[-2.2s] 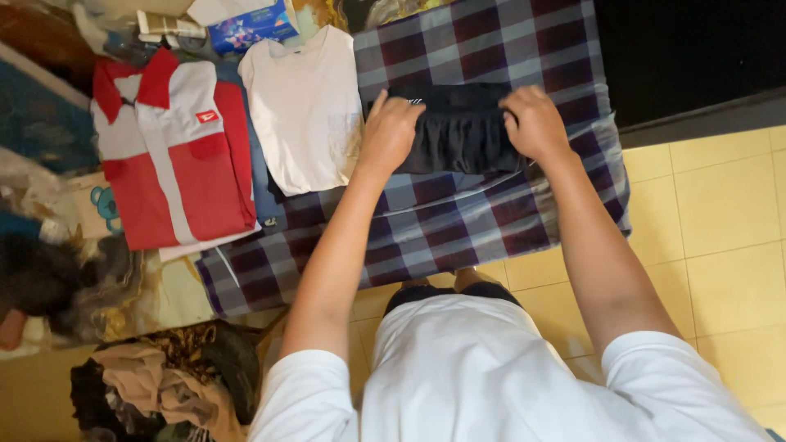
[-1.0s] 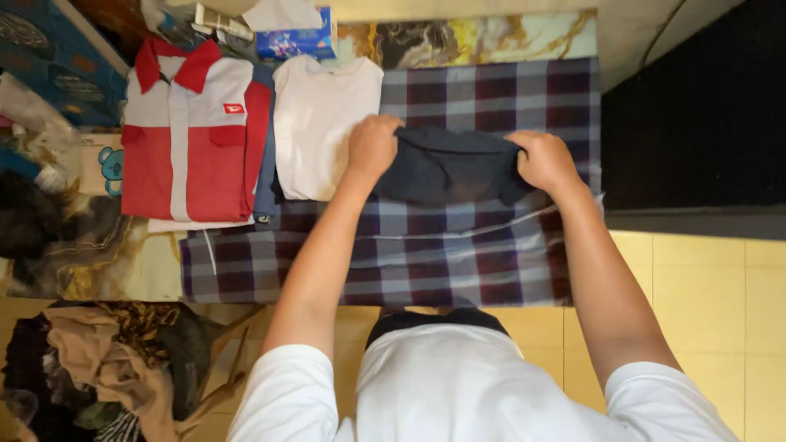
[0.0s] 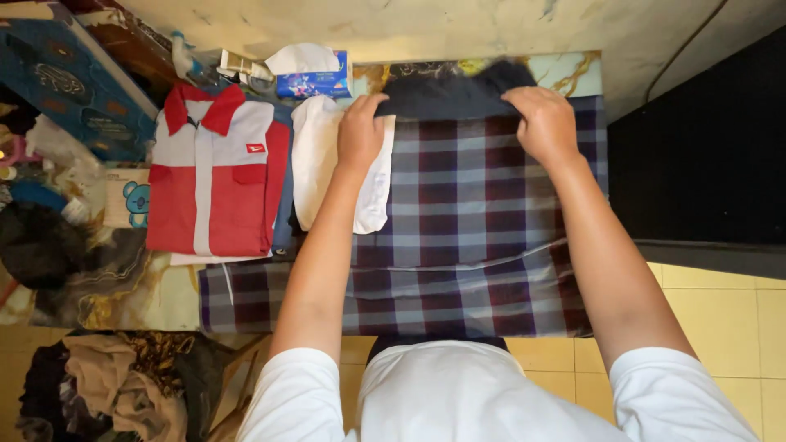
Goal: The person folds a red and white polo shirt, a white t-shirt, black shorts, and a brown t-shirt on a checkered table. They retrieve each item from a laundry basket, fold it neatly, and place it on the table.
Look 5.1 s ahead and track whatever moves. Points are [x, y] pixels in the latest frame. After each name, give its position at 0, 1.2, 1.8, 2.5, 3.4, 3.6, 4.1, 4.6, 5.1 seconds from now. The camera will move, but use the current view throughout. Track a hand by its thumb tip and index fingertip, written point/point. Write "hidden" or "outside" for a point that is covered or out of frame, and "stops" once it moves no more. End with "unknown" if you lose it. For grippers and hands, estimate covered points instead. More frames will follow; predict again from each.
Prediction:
black shorts: [452, 93] hidden hidden hidden [467, 240] stops
brown t-shirt with scooter print: hidden outside outside outside outside outside outside [467, 406] [509, 403]
left hand: [378, 119]/[384, 98] outside outside outside outside outside outside/[390, 436] [388, 381]/[388, 357] [417, 385]/[413, 373]
right hand: [527, 116]/[507, 100] [318, 433]/[302, 437] outside outside outside outside [475, 423]/[475, 406] [449, 411]/[430, 391] [582, 359]/[577, 346]

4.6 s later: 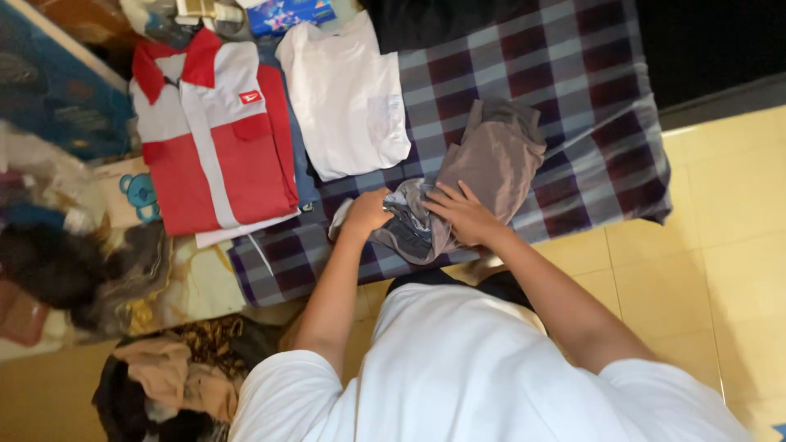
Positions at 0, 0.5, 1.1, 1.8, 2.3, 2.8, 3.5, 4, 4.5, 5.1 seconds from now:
brown t-shirt with scooter print: [467, 178] [506, 143] [572, 127] [696, 97] [747, 117] outside [645, 228] [669, 178] [740, 126] outside
left hand: [391, 216]/[389, 196] [415, 173]/[409, 168] [529, 170]/[540, 122] [696, 107]/[720, 106] [755, 71]/outside [720, 109]/[736, 91] [507, 235]/[520, 224] [507, 186]/[528, 175] [590, 35]/[603, 21] outside
right hand: [453, 218]/[432, 203] [582, 127]/[575, 115] [569, 140]/[557, 123] [695, 164]/[734, 133] [749, 218]/[749, 211] unknown

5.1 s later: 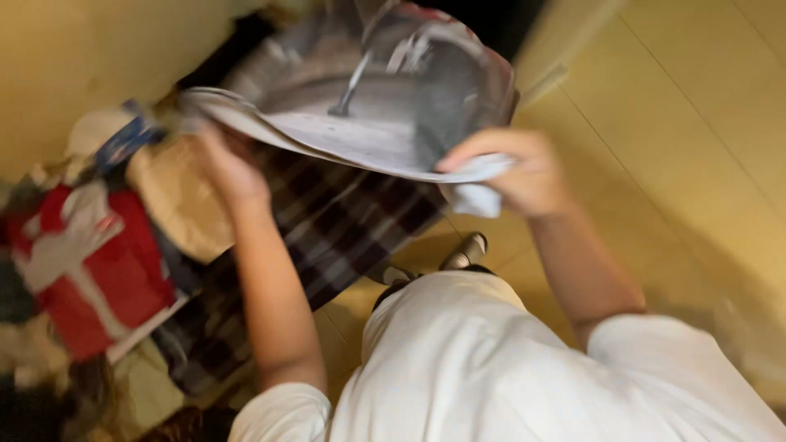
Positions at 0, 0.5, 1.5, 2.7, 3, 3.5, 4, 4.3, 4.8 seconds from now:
brown t-shirt with scooter print: [368, 98] [405, 98] [409, 95] outside [350, 68] [367, 109] [374, 107] [362, 114] [385, 116]
left hand: [200, 129]/[213, 114] [302, 188]/[302, 184] [423, 177]/[420, 170] [160, 85]/[158, 75] [225, 97]/[195, 83] [349, 195]/[334, 196] [325, 210]/[319, 224] [259, 236]/[260, 236] [317, 230]/[316, 229]
right hand: [475, 175]/[459, 168] [397, 229]/[385, 231] [508, 50]/[506, 51] unknown

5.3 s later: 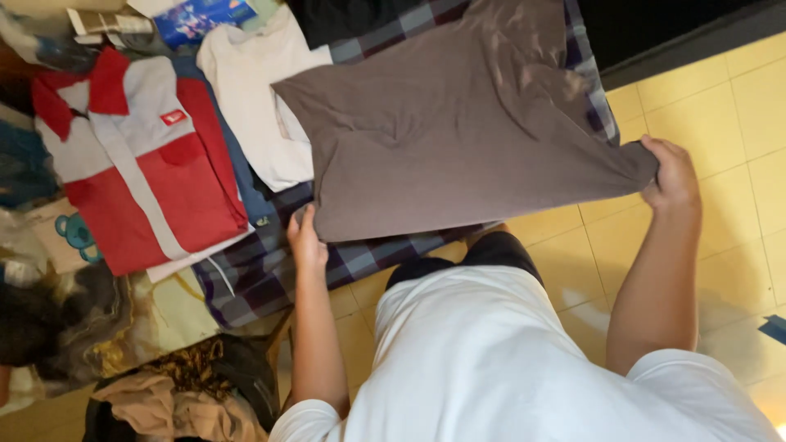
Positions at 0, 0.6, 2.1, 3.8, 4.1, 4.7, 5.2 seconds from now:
brown t-shirt with scooter print: [448, 138] [398, 124] outside outside [357, 17] [389, 101] [414, 126]
left hand: [308, 207]/[309, 203] [298, 221]/[288, 230] [78, 157]/[61, 147] outside [183, 168]/[178, 165] [281, 241]/[275, 238] [498, 229]/[494, 219]
right hand: [657, 134]/[647, 139] [513, 176]/[526, 177] outside outside [572, 20]/[585, 1] [558, 167]/[558, 154] [561, 189]/[559, 185]

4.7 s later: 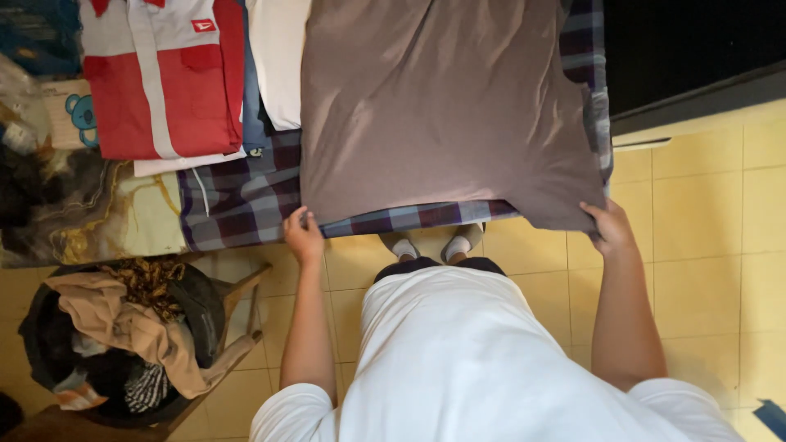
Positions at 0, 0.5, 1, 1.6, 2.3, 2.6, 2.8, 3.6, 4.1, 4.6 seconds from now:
brown t-shirt with scooter print: [442, 104] [456, 137] [413, 155] [409, 172] [475, 120] [461, 111] [459, 104] [413, 103] [422, 109] [463, 129]
left hand: [307, 211]/[302, 207] [514, 250]/[511, 241] [494, 245]/[488, 244] [373, 257]/[375, 256] [336, 147]/[334, 141] [339, 78]/[338, 66] [361, 66]/[347, 65] [287, 50]/[286, 46] [304, 72]/[286, 46] [371, 229]/[363, 208]
right hand: [584, 203]/[585, 191] [581, 226]/[579, 222] [553, 264]/[545, 253] [532, 257]/[536, 257] [385, 102]/[381, 85] [396, 57]/[394, 40] [386, 52]/[386, 28] [317, 34]/[320, 33] [357, 43]/[349, 31] [546, 202]/[561, 182]

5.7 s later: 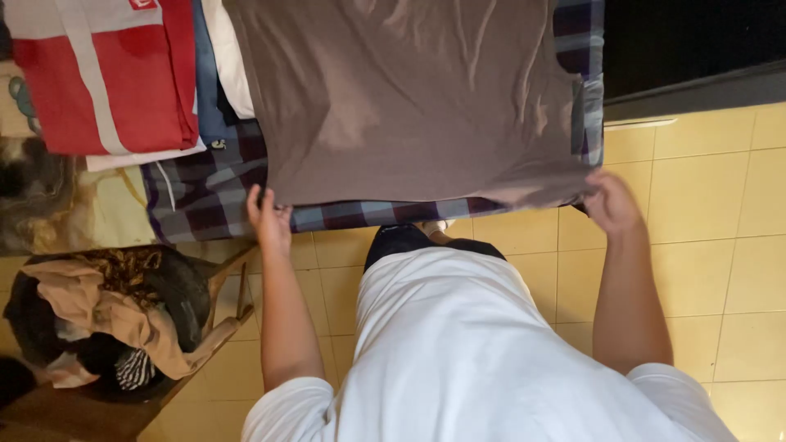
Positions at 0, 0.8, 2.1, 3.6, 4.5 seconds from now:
brown t-shirt with scooter print: [411, 88] [401, 68] [374, 55] [392, 27] [402, 78]
left hand: [270, 193]/[258, 187] [438, 132]/[443, 122] [410, 100]/[396, 94] outside [281, 128]/[269, 107]
right hand: [591, 175]/[584, 176] [579, 61]/[561, 57] [521, 89]/[528, 82] outside [499, 127]/[496, 111]

